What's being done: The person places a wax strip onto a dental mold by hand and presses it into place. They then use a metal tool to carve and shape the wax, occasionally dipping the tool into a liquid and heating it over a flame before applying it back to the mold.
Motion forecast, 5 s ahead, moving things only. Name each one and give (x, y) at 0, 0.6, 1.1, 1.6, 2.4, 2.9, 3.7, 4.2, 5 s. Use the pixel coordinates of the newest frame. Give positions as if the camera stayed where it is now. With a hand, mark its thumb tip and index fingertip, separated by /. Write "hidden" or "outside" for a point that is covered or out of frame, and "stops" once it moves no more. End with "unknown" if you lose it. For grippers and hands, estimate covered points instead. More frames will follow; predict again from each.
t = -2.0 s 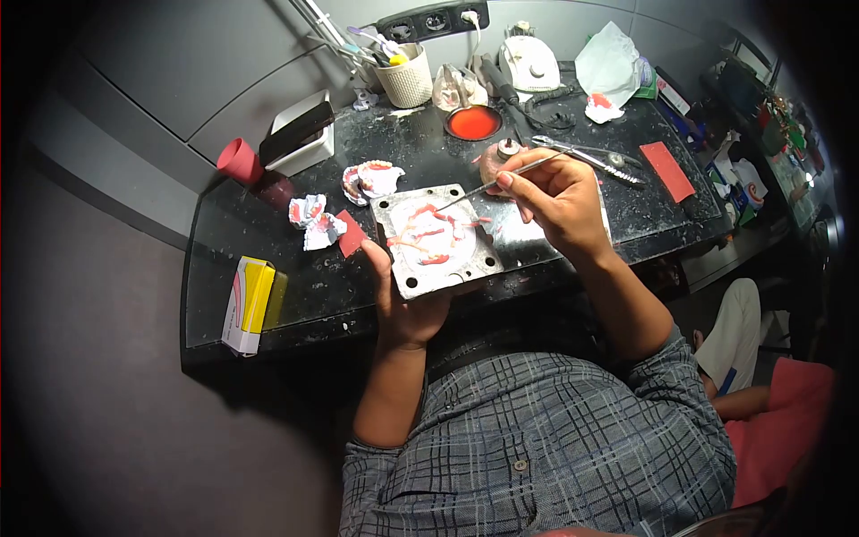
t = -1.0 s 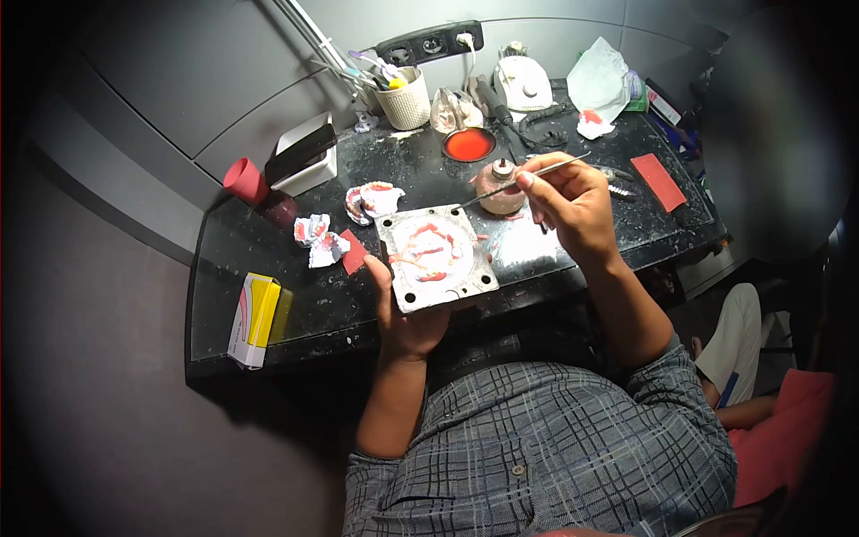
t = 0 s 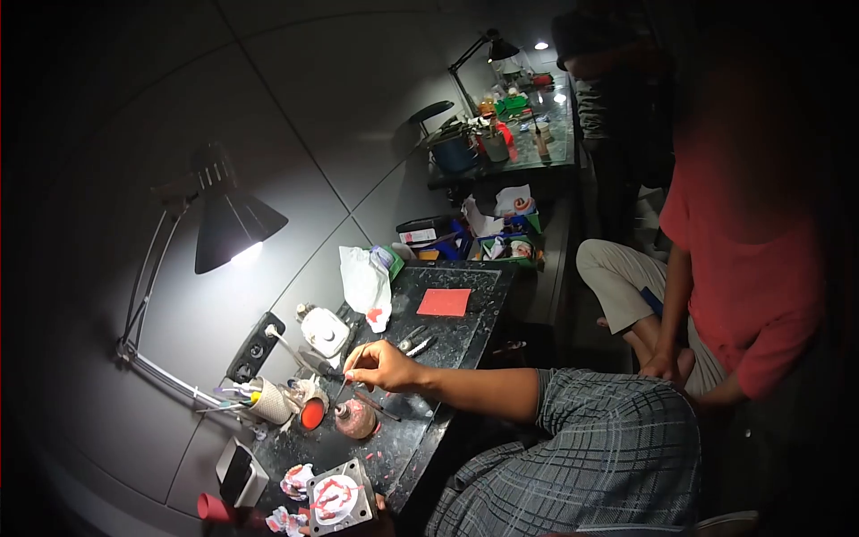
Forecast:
square metal flask with dental mold: (340, 498) (335, 498) hidden hidden (293, 493) (289, 480) (317, 478) (325, 479) (327, 479)
thin metal wax carving tool: (352, 372) (353, 371) hidden hidden (315, 371) (329, 364) (337, 364) (325, 419) (328, 416)

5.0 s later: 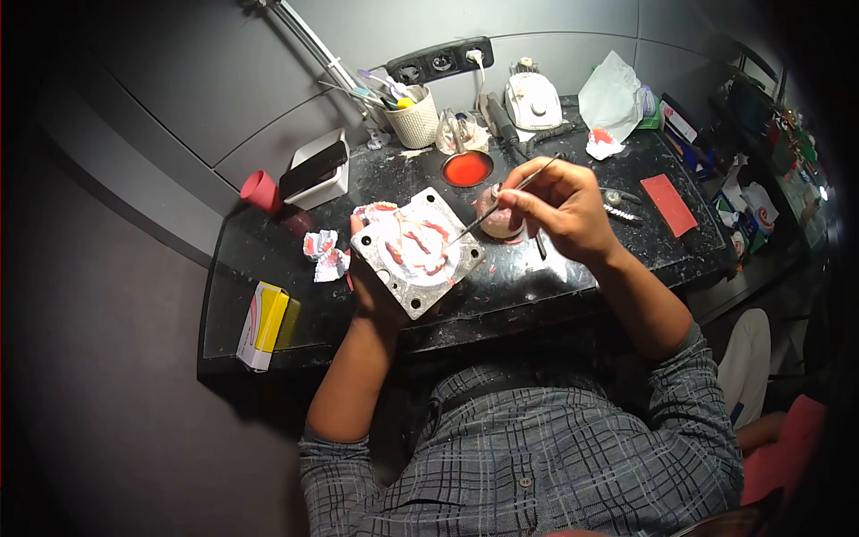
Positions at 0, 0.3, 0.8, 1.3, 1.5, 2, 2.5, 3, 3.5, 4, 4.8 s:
thin metal wax carving tool: (503, 199) (542, 148) (559, 148) (496, 199) (494, 202) (494, 203) (533, 163) (546, 146) (551, 153) (559, 148) (492, 207)
right hand: (506, 197)/(506, 188) (544, 138)/(546, 137) (556, 138)/(559, 140) (506, 190)/(503, 183) (502, 193)/(500, 188) (501, 195)/(499, 189) (540, 150)/(542, 151) (547, 139)/(547, 139) (555, 136)/(556, 140) (559, 134)/(559, 139) (499, 188)/(498, 188)

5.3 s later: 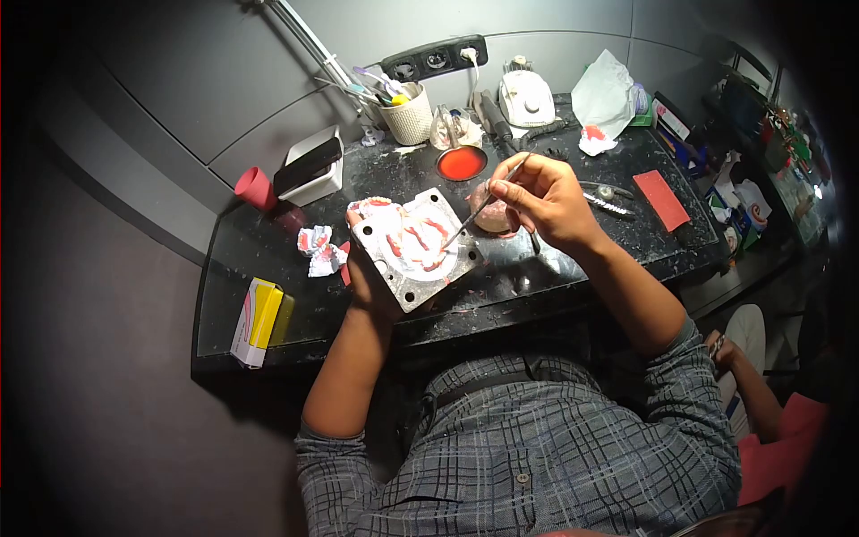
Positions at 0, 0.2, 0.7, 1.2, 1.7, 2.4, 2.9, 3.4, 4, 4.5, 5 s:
thin metal wax carving tool: (486, 203) (489, 196) (542, 143) (550, 143) (538, 143) (486, 205) (491, 197) (527, 152) stops
left hand: (338, 207)/(417, 194) (339, 208)/(422, 197) (340, 212)/(407, 198) (340, 212)/(402, 199) (339, 213)/(407, 198) (340, 208)/(432, 198) (340, 208)/(429, 198) (350, 209)/(399, 201) (353, 211)/(400, 198) (346, 212)/(395, 201) (349, 210)/(402, 200)
right hand: (497, 181)/(496, 182) (496, 181)/(495, 180) (543, 132)/(543, 136) (548, 130)/(549, 136) (533, 138)/(533, 136) (491, 187)/(491, 186) (493, 180)/(494, 181) (532, 140)/(532, 145) (536, 137)/(534, 138) (535, 136)/(531, 136) (531, 140)/(526, 139)

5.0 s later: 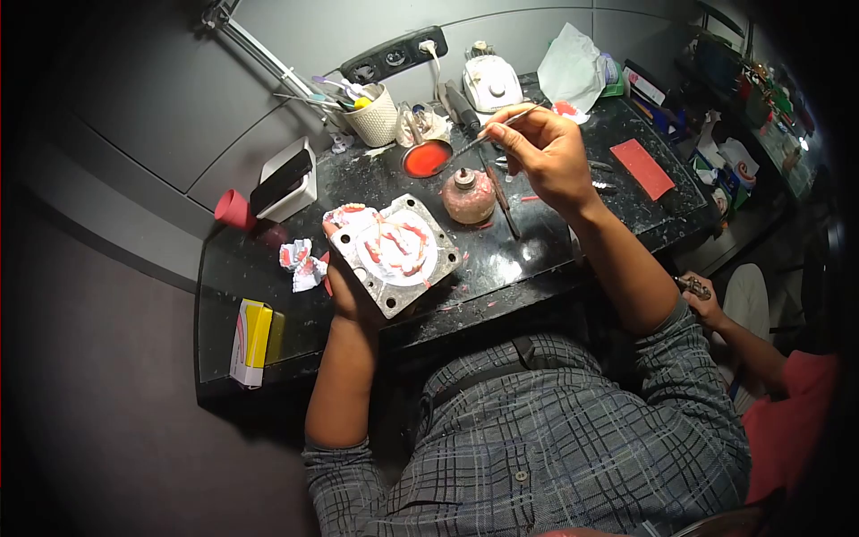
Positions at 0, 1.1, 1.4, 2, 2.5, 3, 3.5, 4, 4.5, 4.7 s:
thin metal wax carving tool: (491, 132) (478, 149) (489, 131) (455, 194) (452, 198) (453, 196) (509, 119) (493, 129) (457, 189) (458, 188)
left hand: (320, 222)/(371, 204) (320, 222)/(374, 204) (319, 222)/(378, 205) (314, 223)/(382, 200) (314, 223)/(387, 201) (317, 222)/(388, 203) (313, 223)/(384, 202) (313, 222)/(384, 202) (312, 220)/(392, 200) (312, 220)/(391, 199)
right hand: (491, 125)/(486, 125) (477, 145)/(473, 142) (491, 124)/(488, 122) (459, 172)/(457, 173) (456, 181)/(455, 181) (454, 181)/(454, 181) (508, 113)/(505, 115) (498, 121)/(494, 120) (464, 173)/(459, 172) (464, 174)/(460, 173)

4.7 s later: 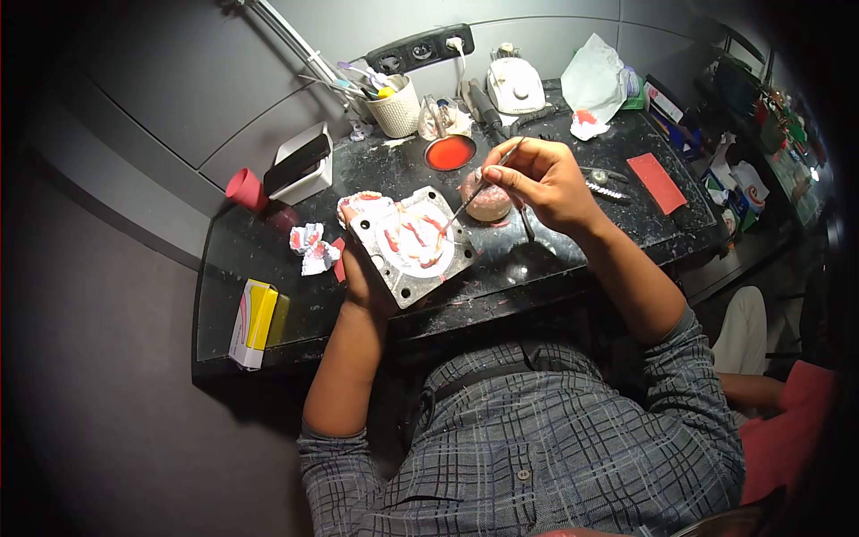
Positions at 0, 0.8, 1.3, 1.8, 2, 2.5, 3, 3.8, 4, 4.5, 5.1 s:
square metal flask with dental mold: (413, 246) (414, 246) (414, 246) (414, 246) (414, 246) (412, 246) (395, 241) (396, 240) (397, 241) (402, 242) (420, 259)
thin metal wax carving tool: (483, 184) (509, 139) (486, 175) (473, 193) (474, 193) (524, 137) (534, 135) (534, 134) (534, 135) (526, 136) (478, 197)
left hand: (330, 204)/(413, 190) (332, 206)/(398, 192) (330, 207)/(403, 190) (331, 203)/(415, 190) (331, 207)/(407, 190) (335, 207)/(394, 193) (317, 222)/(378, 191) (317, 220)/(381, 190) (318, 220)/(381, 191) (320, 214)/(385, 188) (337, 210)/(384, 198)
right hand: (490, 171)/(486, 169) (516, 128)/(511, 127) (491, 157)/(489, 161) (478, 175)/(476, 177) (477, 175)/(475, 177) (522, 123)/(522, 129) (533, 121)/(533, 128) (538, 118)/(536, 125) (537, 119)/(535, 126) (530, 123)/(526, 128) (477, 180)/(476, 183)

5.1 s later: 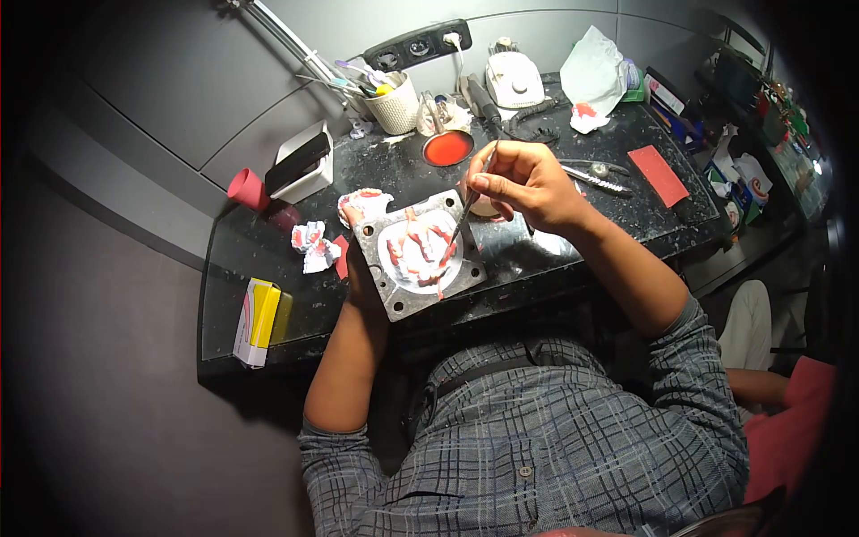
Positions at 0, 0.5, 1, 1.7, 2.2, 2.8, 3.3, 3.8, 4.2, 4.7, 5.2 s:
square metal flask with dental mold: (420, 255) (420, 257) (421, 255) (419, 253) (406, 239) (395, 233) (397, 232) (397, 233) (397, 233) (398, 232) (385, 231)
thin metal wax carving tool: (474, 192) (476, 187) (476, 188) (501, 157) (519, 122) (540, 121) (526, 120) (500, 141) (468, 177) (470, 176) (532, 123)
left hand: (337, 208)/(383, 195) (342, 202)/(403, 193) (342, 203)/(400, 194) (338, 205)/(394, 193) (325, 215)/(378, 193) (327, 218)/(385, 194) (327, 219)/(384, 195) (334, 218)/(386, 196) (334, 214)/(384, 193) (333, 213)/(389, 193) (332, 230)/(374, 193)
right hand: (473, 176)/(472, 178) (470, 178)/(470, 182) (472, 176)/(472, 180) (505, 136)/(503, 142) (525, 112)/(522, 112) (542, 104)/(543, 113) (536, 105)/(535, 115) (504, 129)/(500, 139) (474, 158)/(471, 162) (476, 155)/(473, 161) (531, 109)/(532, 123)

